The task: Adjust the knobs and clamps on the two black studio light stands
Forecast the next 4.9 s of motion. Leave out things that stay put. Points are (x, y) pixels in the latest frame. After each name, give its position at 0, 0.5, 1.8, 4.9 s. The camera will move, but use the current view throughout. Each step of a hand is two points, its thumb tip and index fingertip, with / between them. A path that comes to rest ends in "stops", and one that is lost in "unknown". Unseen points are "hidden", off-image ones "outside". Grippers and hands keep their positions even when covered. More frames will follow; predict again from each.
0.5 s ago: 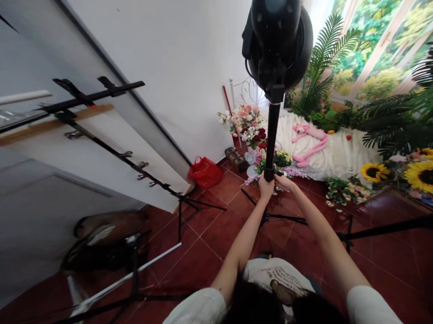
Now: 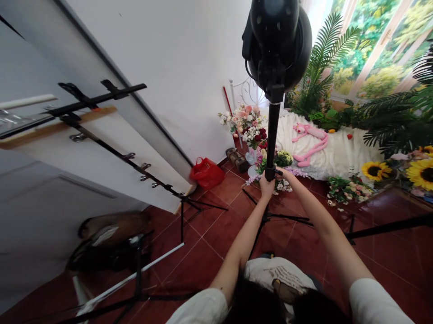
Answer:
black light stand with round lamp head: (271, 160) (270, 159) (271, 156) (269, 151)

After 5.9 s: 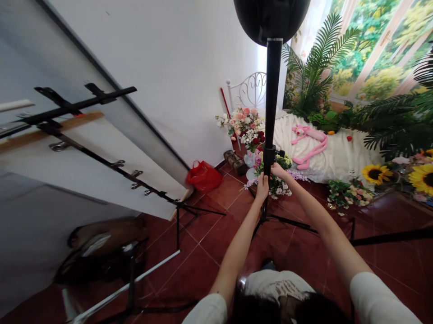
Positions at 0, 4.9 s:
black light stand with round lamp head: (269, 157) (249, 159)
left hand: (265, 175)/(270, 177) (259, 176)/(258, 172)

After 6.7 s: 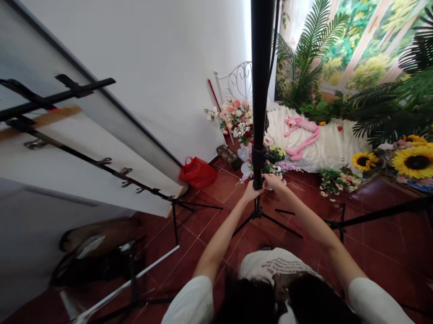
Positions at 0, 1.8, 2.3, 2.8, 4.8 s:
black light stand with round lamp head: (258, 162) (249, 164) (247, 163) (248, 163) (247, 159)
left hand: (265, 190)/(261, 188) (247, 177)/(257, 184) unknown
right hand: (263, 177)/(260, 182) (261, 181)/(258, 180) (259, 176)/(260, 181) (256, 174)/(262, 181) (275, 190)/(275, 186)

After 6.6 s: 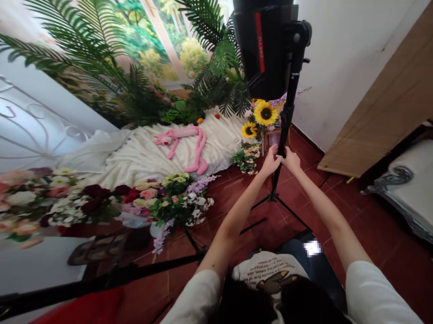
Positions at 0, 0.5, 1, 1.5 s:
black light stand with red-striped lamp: (286, 121) (293, 124) stops
left hand: (281, 156)/(278, 147) (287, 146)/(287, 152) stops
right hand: (277, 157)/(281, 150) (294, 162)/(292, 163) (292, 162)/(291, 166) (287, 166)/(289, 166)

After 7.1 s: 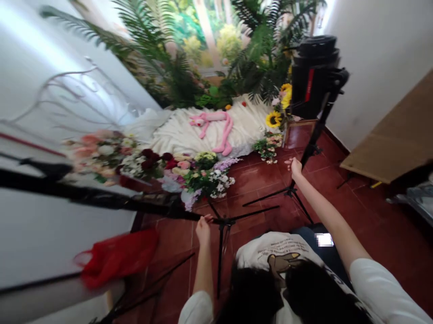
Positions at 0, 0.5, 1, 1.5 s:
black light stand with round lamp head: (162, 210) (162, 210) (143, 191) (142, 192)
right hand: (294, 158)/(290, 160) (205, 177)/(205, 183) (165, 203)/(175, 200) (161, 196)/(175, 201)

